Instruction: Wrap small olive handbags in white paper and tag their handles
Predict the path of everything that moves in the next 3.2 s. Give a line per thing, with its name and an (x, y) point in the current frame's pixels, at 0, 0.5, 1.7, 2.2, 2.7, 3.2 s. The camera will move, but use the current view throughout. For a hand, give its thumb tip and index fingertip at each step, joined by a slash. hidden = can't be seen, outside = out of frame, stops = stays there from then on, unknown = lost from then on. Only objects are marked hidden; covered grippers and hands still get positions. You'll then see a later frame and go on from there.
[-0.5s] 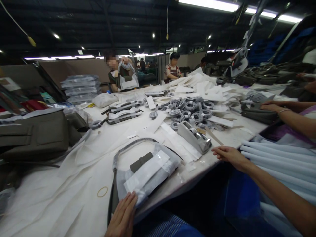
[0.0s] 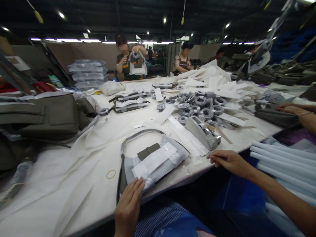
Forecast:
right hand: (210, 158)/(208, 160) (146, 187)/(149, 185) (145, 187)/(147, 181) (145, 183)/(145, 179) (144, 183)/(142, 170) (132, 160)/(133, 154)

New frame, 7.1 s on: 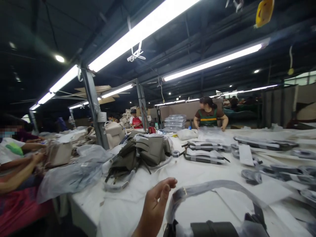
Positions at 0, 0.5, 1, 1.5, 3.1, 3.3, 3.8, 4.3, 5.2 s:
coiled strap in plastic wrap: hidden hidden outside (203, 210) (198, 202) (204, 206) (203, 208) (202, 209) (206, 202)
brown and white paper strip: hidden hidden hidden (223, 209) outside (208, 230) (206, 224) (209, 224) (211, 218)
left hand: (168, 186)/(175, 182) outside outside (203, 194)/(199, 202) (201, 199)/(196, 204) (205, 208)/(200, 209) (210, 218)/(208, 211) (208, 217)/(208, 211) (209, 209)/(207, 208)

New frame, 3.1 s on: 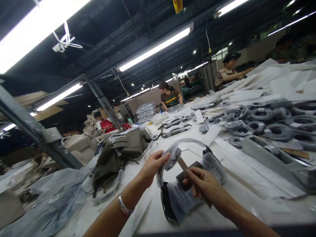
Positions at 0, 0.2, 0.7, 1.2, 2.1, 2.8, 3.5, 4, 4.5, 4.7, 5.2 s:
olive handbag wrapped in white paper: (190, 192) (189, 194) (191, 191) (193, 190) (191, 187) (192, 186) (191, 193) (190, 193) (190, 195) (190, 194) (190, 189)
coiled strap in plastic wrap: (173, 159) (177, 158) (177, 160) (176, 161) (178, 155) (175, 157) (177, 161) (180, 161) (181, 164) (185, 161) (180, 160)
brown and white paper strip: (188, 172) (184, 171) (182, 169) (184, 168) (184, 163) (186, 176) (188, 172) (185, 165) (176, 159) (174, 158) (186, 177)
brown paper strip: hidden hidden hidden hidden hidden (210, 176) (250, 172) stops
left hand: (173, 155)/(173, 161) (177, 158)/(176, 162) (180, 162)/(180, 160) (179, 162)/(180, 160) (179, 158)/(180, 159) (176, 156)/(177, 158) (181, 163)/(181, 160) (182, 167)/(183, 161) (183, 169)/(169, 147) (183, 167)/(182, 159) (181, 166)/(180, 161)
right hand: (185, 170)/(185, 179) (179, 168)/(180, 177) (179, 163)/(180, 174) (181, 162)/(183, 174) (188, 164)/(193, 177) (223, 178)/(221, 184) (188, 171)/(185, 170) (186, 168)/(179, 164) (183, 166)/(183, 172) (183, 165)/(181, 169) (190, 171)/(183, 166)

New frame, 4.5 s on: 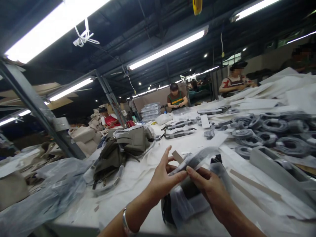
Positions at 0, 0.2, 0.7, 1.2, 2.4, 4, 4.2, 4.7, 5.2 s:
olive handbag wrapped in white paper: (192, 197) (192, 197) (192, 193) (191, 195) (201, 184) (188, 193) (188, 192) (188, 193) (194, 199)
coiled strap in plastic wrap: (185, 166) (190, 164) (184, 162) (184, 161) (189, 160) (175, 163) (176, 162) (183, 162) (181, 164)
brown and white paper strip: (180, 160) (179, 159) (189, 180) (183, 167) (181, 164) (175, 167) (176, 165) (183, 167) (185, 170)
left hand: (187, 171)/(173, 148) (188, 169)/(186, 161) (184, 168)/(184, 163) (185, 169)/(186, 163) (179, 177)/(186, 166) (182, 166)/(175, 160) (180, 166)/(173, 160) (186, 170)/(184, 164) (185, 177)/(183, 167)
right hand: (187, 168)/(186, 174) (187, 167)/(184, 171) (194, 173)/(187, 168) (186, 170)/(182, 171) (186, 170)/(181, 166) outside outside (204, 183)/(201, 184) (188, 173)/(192, 185)

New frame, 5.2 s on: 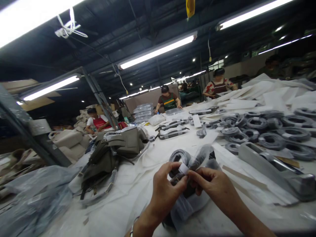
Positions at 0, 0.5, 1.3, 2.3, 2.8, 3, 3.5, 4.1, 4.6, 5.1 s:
olive handbag wrapped in white paper: (190, 197) (190, 195) (183, 185) stops
coiled strap in plastic wrap: (179, 163) (184, 167) (187, 178) (189, 169) stops
brown and white paper strip: (183, 169) (184, 168) (188, 160) stops
brown hang tag with string: (289, 162) (289, 162) (289, 162) (289, 162) (283, 153) (289, 146) (253, 153) (231, 196) (230, 198) (225, 225)
left hand: (185, 176)/(182, 166) (185, 170)/(184, 166) (169, 170)/(166, 159) unknown
right hand: (188, 172)/(192, 184) (189, 170)/(192, 183) (205, 173)/(198, 166) (294, 154)/(287, 151) (288, 152)/(282, 153) (294, 138)/(290, 138) (262, 148)/(254, 145) (252, 191)/(243, 182) (256, 199)/(246, 188) (245, 218)/(232, 201)

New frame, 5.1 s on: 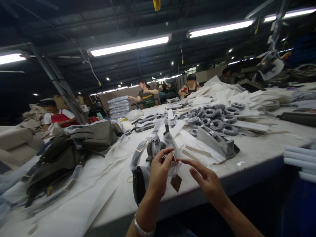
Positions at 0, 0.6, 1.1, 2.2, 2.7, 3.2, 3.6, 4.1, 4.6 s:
brown hang tag with string: (176, 179) (191, 166) (189, 172) (193, 182) (202, 179) (204, 174) (198, 187) (192, 185) (194, 192)
left hand: (172, 153)/(173, 150) (172, 152)/(171, 148) (184, 166)/(183, 163) (183, 157)/(182, 156) (189, 166)/(191, 162) (197, 171)/(197, 173) (190, 162)/(193, 167) (185, 156)/(186, 158) (166, 164)/(168, 168)
right hand: (189, 170)/(183, 162) (196, 161)/(194, 157) (200, 162)/(198, 160) (206, 176)/(202, 171) (207, 171)/(205, 168) (213, 170)/(211, 165) (210, 173)/(207, 169) (200, 185)/(195, 177) (184, 174)/(180, 176)

